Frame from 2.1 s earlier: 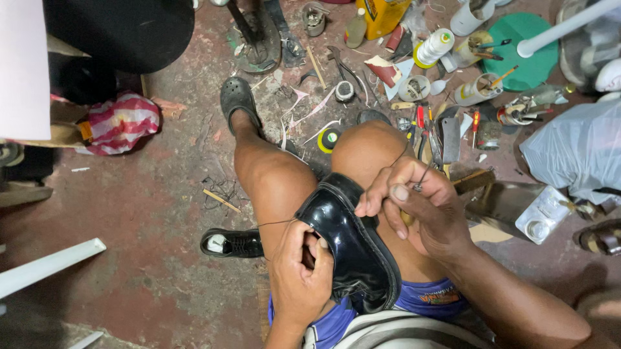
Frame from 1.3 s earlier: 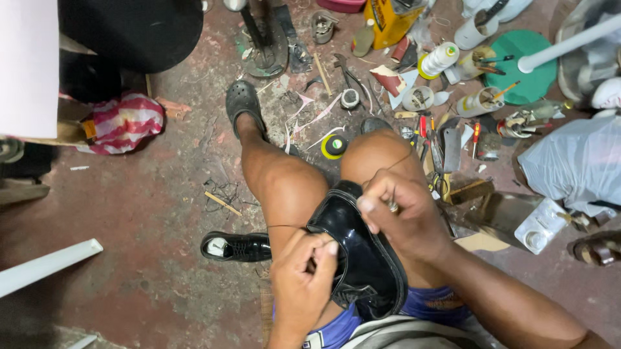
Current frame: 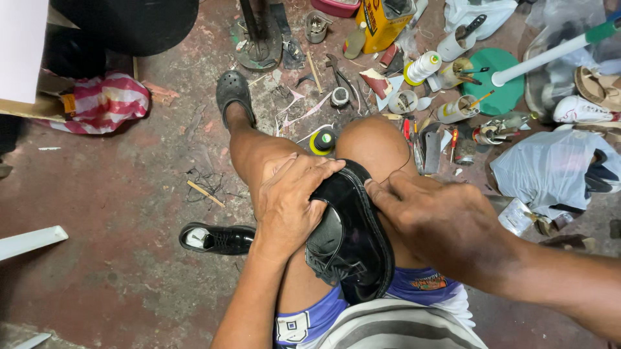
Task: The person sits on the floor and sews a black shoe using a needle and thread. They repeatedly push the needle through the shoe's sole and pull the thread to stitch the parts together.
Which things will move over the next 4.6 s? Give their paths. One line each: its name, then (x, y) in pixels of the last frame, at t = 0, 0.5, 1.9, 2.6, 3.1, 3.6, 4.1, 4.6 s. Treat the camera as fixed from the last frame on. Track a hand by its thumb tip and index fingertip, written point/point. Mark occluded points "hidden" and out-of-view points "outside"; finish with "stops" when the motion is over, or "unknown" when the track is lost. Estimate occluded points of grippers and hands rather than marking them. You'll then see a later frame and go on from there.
black leather shoe: (351, 231) (351, 237) (359, 225) (374, 213) (374, 213) (365, 219) stops
wooden-handled stitching awl: (388, 194) (379, 192) (395, 191) (431, 191) (420, 193) (409, 197) stops
black sewing thread: (402, 165) hidden hidden (251, 229) (274, 209) (278, 213) (278, 211) (274, 218)
left hand: (321, 200)/(339, 160) (323, 201)/(339, 168) (338, 223)/(327, 212) (357, 215)/(350, 199) (350, 212)/(353, 216) (345, 199)/(351, 195) (347, 204)/(341, 223) (349, 211)/(342, 228)
right hand: (396, 216)/(373, 186) (391, 219)/(375, 197) (392, 197)/(393, 185) (421, 200)/(422, 188) (422, 204)/(422, 192) (407, 210)/(403, 194) (411, 212)/(411, 195) (407, 203)/(425, 193)

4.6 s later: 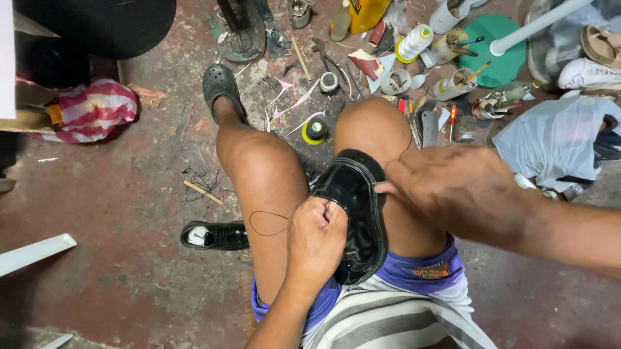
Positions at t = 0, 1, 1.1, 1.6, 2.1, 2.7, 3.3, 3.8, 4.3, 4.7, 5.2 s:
black leather shoe: (355, 213) (376, 206) (377, 201) (348, 188) (364, 196) (368, 203) (349, 223) (351, 209) (340, 208) (337, 200) (345, 206)
wooden-handled stitching awl: (390, 186) (430, 172) (408, 186) (447, 179) (426, 183) (403, 188) (387, 181) (395, 164) (415, 182) (400, 171) (368, 159)
black sewing thread: (262, 218) (281, 205) (282, 203) (391, 190) (396, 166) (384, 192) (323, 196) (274, 199) (261, 196) (255, 185) (263, 182)
left hand: (338, 205)/(333, 222) (387, 180)/(383, 168) (374, 177)/(373, 169) (378, 198)/(380, 137) (386, 213)/(354, 134) (336, 212)/(342, 189) (314, 216)/(300, 246) (246, 214)/(247, 206) (316, 200)/(312, 206) (307, 201)/(303, 213) (325, 193)/(320, 204)
right hand: (393, 193)/(411, 182) (408, 195)/(446, 175) (396, 212)/(399, 174) (408, 201)/(411, 194) (525, 61)/(528, 49) (409, 186)/(389, 164) (349, 200)/(354, 160) (359, 184)/(361, 147) (387, 209)/(376, 141) (378, 184)/(380, 177) (343, 163)/(344, 166)

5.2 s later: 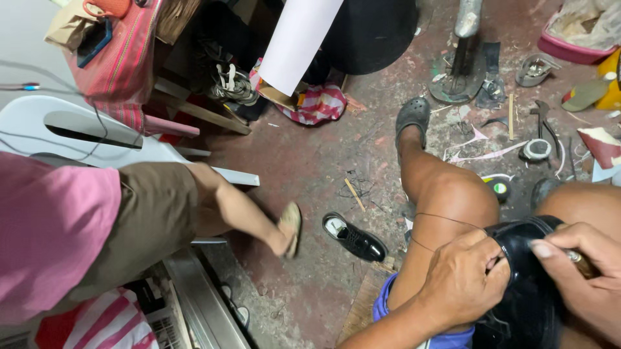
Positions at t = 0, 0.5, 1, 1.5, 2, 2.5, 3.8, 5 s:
black leather shoe: (524, 286) (530, 290) (551, 301) (545, 283) (551, 258) (548, 244) (540, 258) (556, 269)
wooden-handled stitching awl: (577, 260) (575, 259) outside outside outside outside (607, 267) outside
black sewing thread: (441, 217) (442, 225) (435, 228) (443, 223) (443, 211) (435, 205) (441, 221) (424, 224)
left hand: (507, 260)/(494, 267) (514, 272)/(505, 277) (566, 281)/(529, 284) (551, 265)/(539, 263) (559, 259)/(530, 261) (564, 261)/(521, 260) (550, 270)/(532, 263) (500, 268)/(507, 263)
right hand: (538, 247)/(537, 251) (539, 239)/(546, 246) outside/(619, 253) outside outside/(613, 260) outside/(612, 252) (617, 285)/(612, 273) outside

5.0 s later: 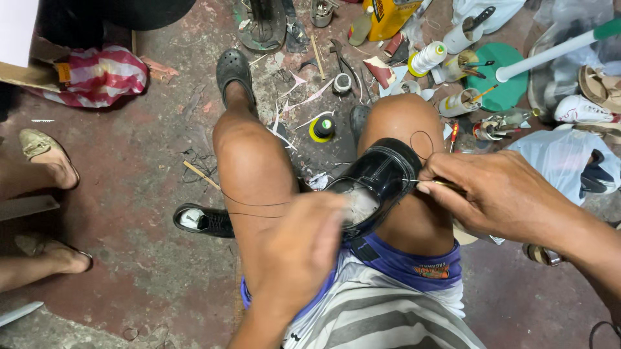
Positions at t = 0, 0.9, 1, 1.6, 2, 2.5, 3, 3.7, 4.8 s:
black leather shoe: (374, 188) (365, 191) (367, 191) (358, 191) (362, 192) (361, 188) (379, 177) (383, 181) (385, 185)
wooden-handled stitching awl: (435, 182) (414, 183) (413, 182) (402, 183) (405, 183) (435, 162) (465, 179) (454, 197) (490, 146)
black sewing thread: (254, 205) (263, 190) (265, 190) (271, 189) (278, 186) (282, 189) (417, 170) (425, 180) (419, 166)
left hand: (336, 215)/(340, 208) (333, 199)/(342, 207) (341, 190)/(347, 198) (349, 192)/(354, 194) (346, 195)/(346, 204) (343, 192)/(350, 193) (407, 208)/(398, 184) (373, 197)/(386, 151) (406, 207)/(378, 125)
right hand: (421, 193)/(433, 178) (414, 197)/(417, 183) (410, 197)/(415, 183) (399, 199)/(408, 184) (418, 196)/(415, 189) (411, 186)/(464, 158) (433, 194)/(486, 177) (433, 211)/(436, 208) (498, 163)/(487, 138)

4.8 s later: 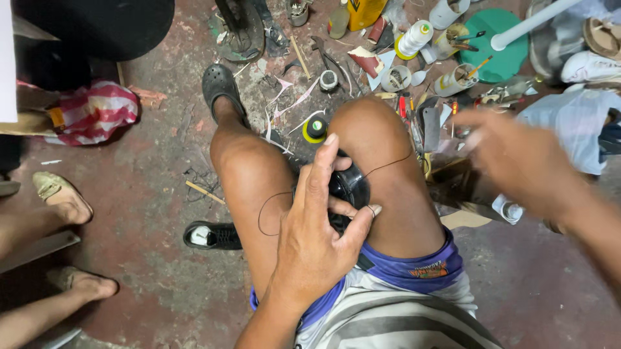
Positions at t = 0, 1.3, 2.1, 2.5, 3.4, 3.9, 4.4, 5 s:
wooden-handled stitching awl: (464, 134) (417, 178) (421, 177) (410, 178) (423, 193) (380, 185) (385, 176) (559, 148)
black sewing thread: (386, 165) (400, 235) (259, 201) (256, 202) (263, 194) (259, 197) (258, 207) (402, 167)
left hand: (371, 210)/(327, 134) (292, 218)/(277, 200) (205, 214)/(201, 209) (334, 193)/(333, 193) (326, 204)/(330, 176) (332, 193)/(331, 201) (331, 208)/(321, 223) (325, 200)/(332, 181)
right hand: (474, 151)/(460, 126) (379, 199)/(383, 164) (379, 196)/(385, 158) (372, 199)/(374, 161) (396, 202)/(403, 201) (352, 188)/(359, 196) (353, 175)/(366, 184) (570, 118)/(557, 130)

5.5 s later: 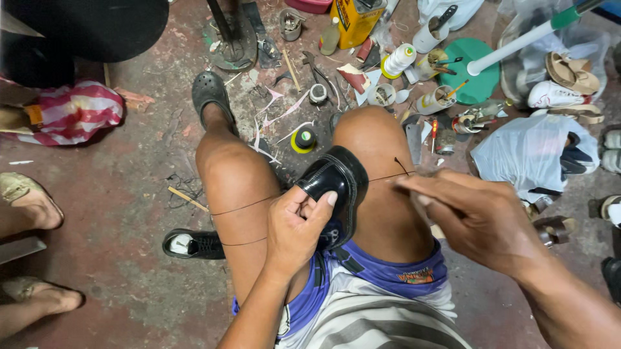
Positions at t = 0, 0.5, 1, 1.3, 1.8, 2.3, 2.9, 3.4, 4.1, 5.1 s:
black leather shoe: (335, 192) (330, 189) (331, 190) (335, 191) (339, 191) (336, 194) (337, 207) (338, 193) (330, 199) (329, 193)
wooden-handled stitching awl: (427, 194) (382, 184) (370, 179) (371, 179) (371, 183) (361, 182) (407, 189) (406, 191) (398, 196) (374, 196)
black sewing thread: (386, 177) (244, 206) (246, 209) (246, 208) (251, 209) (252, 217) (233, 238) (226, 238) (217, 234) (240, 226)
left hand: (333, 197)/(330, 200) (333, 200)/(326, 209) (339, 197)/(329, 210) (339, 201)/(334, 203) (341, 203)/(336, 202) (343, 211)/(338, 209) (174, 242)/(177, 243) (311, 230)/(308, 225) (272, 235)/(280, 231) (322, 212)/(320, 218)
right hand: (422, 202)/(403, 179) (386, 212)/(358, 178) (384, 209)/(371, 184) (384, 199)/(369, 184) (388, 193)/(372, 180) (370, 203)/(370, 192) (390, 203)/(399, 189) (387, 204)/(398, 188) (381, 205)/(386, 190) (385, 216)/(383, 209)

